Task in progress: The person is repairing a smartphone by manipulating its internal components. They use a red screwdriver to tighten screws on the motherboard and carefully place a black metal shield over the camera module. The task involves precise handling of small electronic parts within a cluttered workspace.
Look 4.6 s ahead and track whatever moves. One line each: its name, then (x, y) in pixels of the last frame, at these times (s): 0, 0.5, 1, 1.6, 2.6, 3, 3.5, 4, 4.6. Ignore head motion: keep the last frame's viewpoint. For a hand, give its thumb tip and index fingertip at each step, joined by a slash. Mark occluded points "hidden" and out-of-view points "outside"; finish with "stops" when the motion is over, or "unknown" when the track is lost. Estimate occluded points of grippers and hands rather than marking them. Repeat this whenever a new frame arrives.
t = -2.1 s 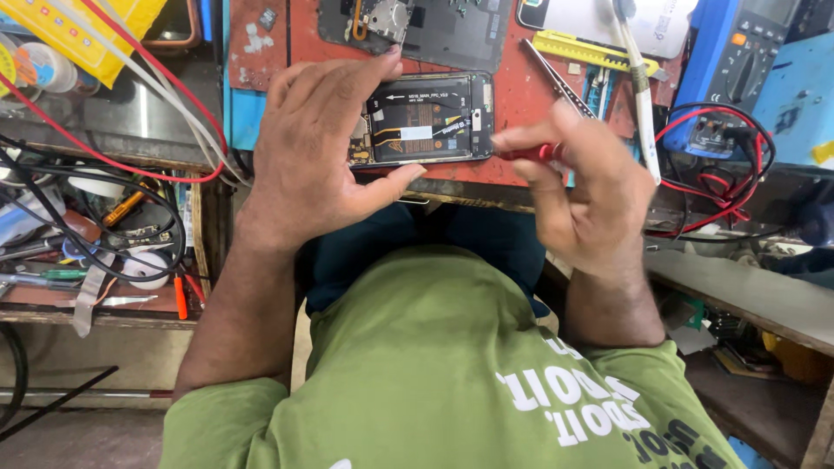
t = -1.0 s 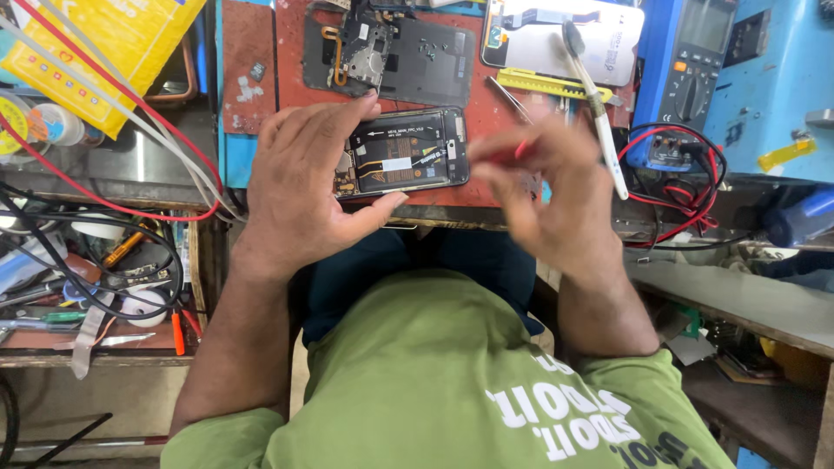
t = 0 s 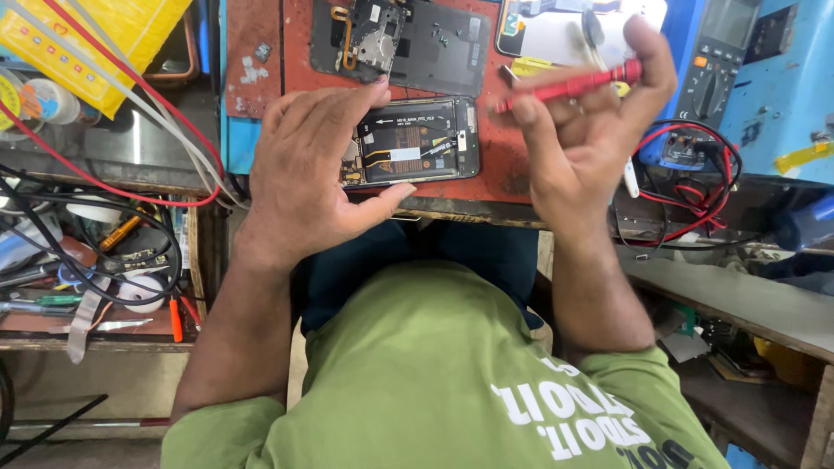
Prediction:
red screwdriver: (563, 89) (544, 139) (541, 141) (496, 170) (493, 176) (495, 171) (493, 175) (516, 178) (536, 135)
left hand: (404, 188)/(379, 84) (406, 185)/(380, 91) (406, 184)/(379, 92) (400, 184)/(376, 88) (402, 188)/(372, 93) (402, 188)/(375, 92) (401, 190)/(373, 92) (403, 193)/(378, 87) (356, 211)/(323, 97)
right hand: (524, 101)/(627, 39) (512, 147)/(590, 87) (507, 150)/(587, 96) (483, 180)/(507, 133) (475, 183)/(501, 141) (486, 184)/(521, 133) (465, 186)/(502, 149) (483, 180)/(552, 128) (442, 212)/(458, 115)

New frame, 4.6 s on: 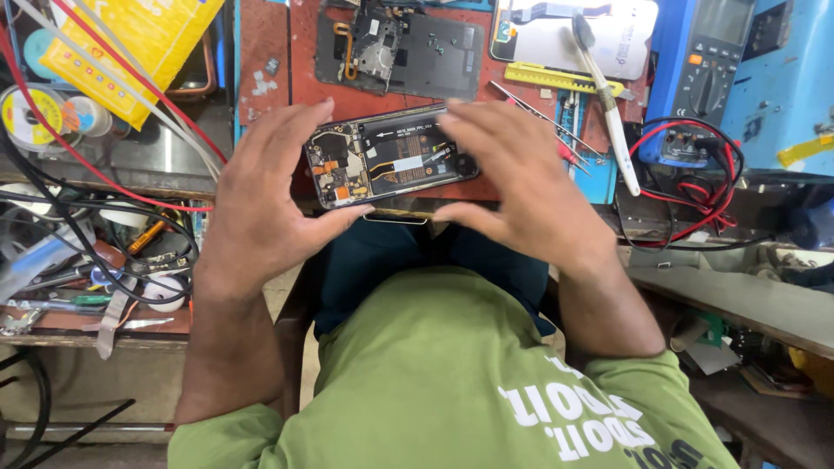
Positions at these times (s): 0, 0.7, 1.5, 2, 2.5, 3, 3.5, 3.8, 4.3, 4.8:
opened blue smartphone: (391, 156) (378, 167) (416, 206) (399, 204) (388, 198) (392, 198) (411, 209) (444, 236) (451, 244) (456, 249)
black camera module: hidden hidden hidden hidden hidden hidden (463, 127) (429, 184) (433, 197) (437, 209)
left hand: (359, 212)/(327, 104) (378, 199)/(329, 126) (414, 229)/(397, 144) (396, 217)/(373, 135) (381, 194)/(342, 115) (381, 190)/(348, 112) (402, 205)/(352, 118) (423, 224)/(408, 142) (425, 243)/(417, 157) (435, 248)/(431, 167)
right hand: (441, 212)/(452, 119) (398, 246)/(438, 145) (442, 190)/(462, 142) (431, 160)/(445, 108) unknown

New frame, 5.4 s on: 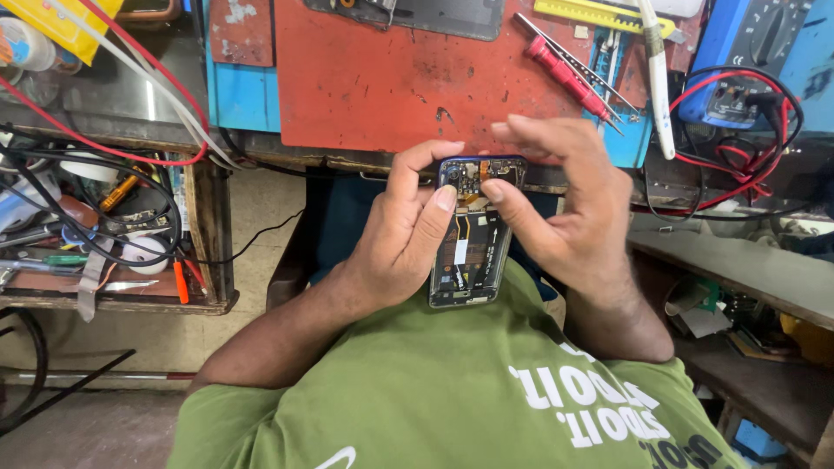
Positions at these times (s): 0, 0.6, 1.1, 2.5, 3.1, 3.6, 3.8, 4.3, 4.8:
black camera module: (452, 176) (459, 190) (464, 200) (458, 189) (460, 187) (459, 177) (462, 182) (449, 173) (454, 179)
left hand: (447, 197)/(451, 142) (454, 215)/(424, 122) (461, 225)/(426, 132) (457, 215)/(421, 127) (458, 212)/(423, 125) (454, 200)/(416, 107) (459, 206)/(419, 114) (446, 200)/(406, 109) (450, 201)/(415, 105)
right hand: (483, 183)/(515, 121) (494, 190)/(504, 132) (487, 206)/(505, 145) (488, 193)/(521, 145) (479, 195)/(513, 136) (481, 193)/(504, 126) (480, 195)/(503, 132) (477, 204)/(497, 121) (471, 214)/(500, 122)

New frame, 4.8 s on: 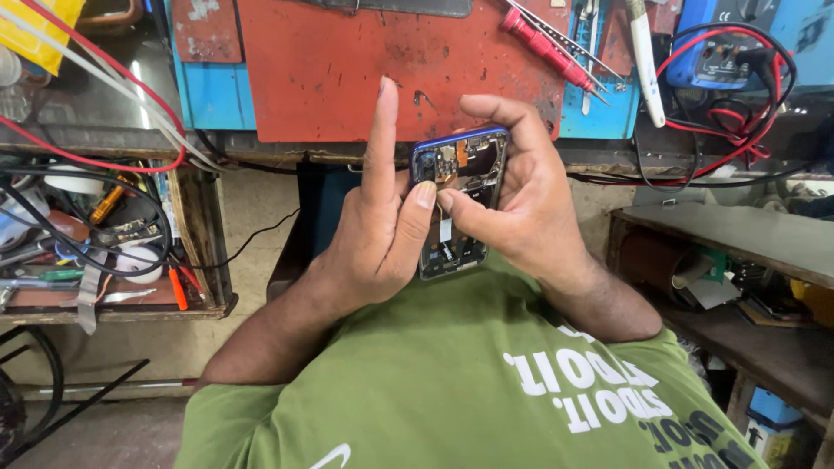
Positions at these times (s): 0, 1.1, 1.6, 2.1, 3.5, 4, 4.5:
opened blue smartphone: (457, 208) (451, 204) (447, 197) (452, 199) (435, 198) stops
black camera module: (425, 167) (415, 158) (412, 158) (416, 157) (397, 164) stops
left hand: (421, 190)/(373, 93) (410, 183)/(359, 92) (410, 182)/(359, 93) (413, 183)/(362, 91) (451, 186)/(420, 145) stops
right hand: (447, 202)/(470, 104) (491, 178)/(483, 130) (481, 174)/(478, 125) (484, 173)/(479, 120) (475, 184)/(474, 123) stops

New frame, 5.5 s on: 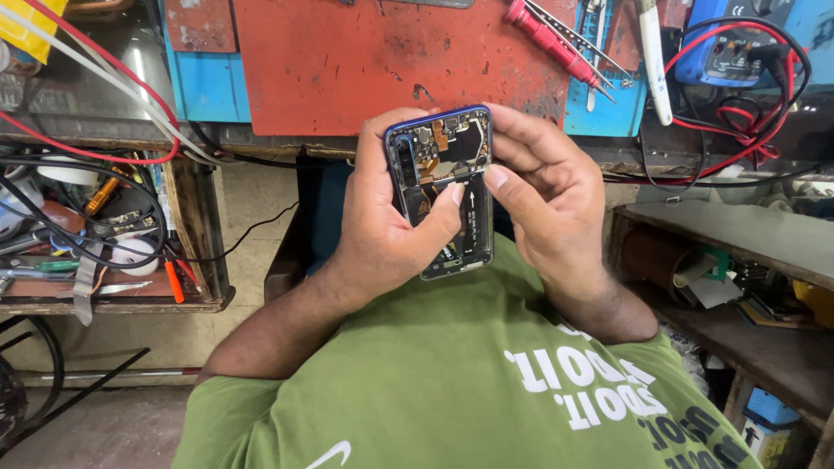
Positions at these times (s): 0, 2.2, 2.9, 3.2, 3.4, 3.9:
opened blue smartphone: (444, 195) (336, 180) (357, 168) (392, 164) (406, 182) (439, 220)
black metal shield: hidden outside (405, 29) (428, 128) (443, 158) (448, 176)
black camera module: (405, 162) (271, 158) (289, 144) (331, 138) (355, 146) (409, 176)
left hand: (457, 192)/(424, 129) (326, 165)/(247, 85) (347, 168)/(257, 67) (396, 159)/(310, 60) (412, 177)/(343, 65) (409, 215)/(411, 106)
right hand: (491, 174)/(488, 109) outside (459, 23)/outside (480, 123)/(485, 68) (480, 188)/(470, 126) (475, 192)/(470, 153)

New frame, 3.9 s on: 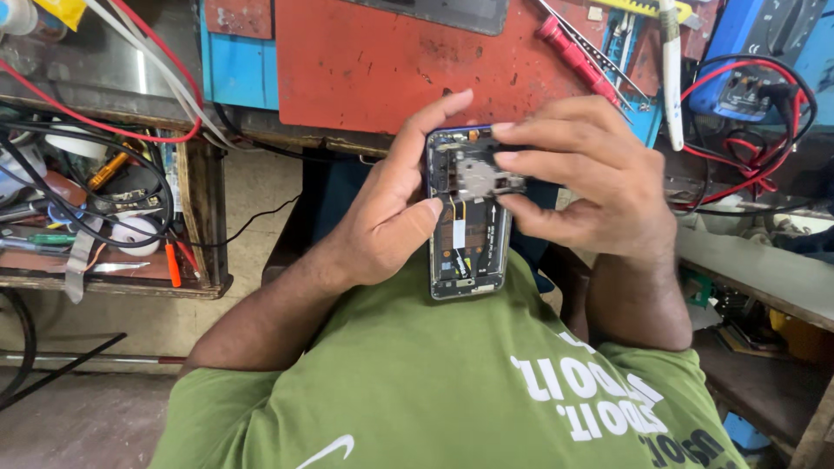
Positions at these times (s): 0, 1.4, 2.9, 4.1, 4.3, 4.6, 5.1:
opened blue smartphone: (468, 215) (466, 242) (464, 232) (477, 238) stops
black metal shield: (480, 173) (468, 204) (466, 191) (486, 198) stops
black camera module: (442, 169) hidden (430, 200) (454, 197) stops
left hand: (438, 208)/(450, 101) (436, 186)/(475, 166) (468, 216)/(466, 154) (439, 221)/(473, 172) (442, 216)/(467, 170) (444, 214)/(469, 177) (444, 194)/(470, 168)
right hand: (502, 191)/(506, 152) (499, 224)/(484, 193) (504, 214)/(509, 190) (520, 184)/(515, 170) (521, 181)/(516, 168) (519, 184)/(516, 167) (516, 186)/(513, 169)

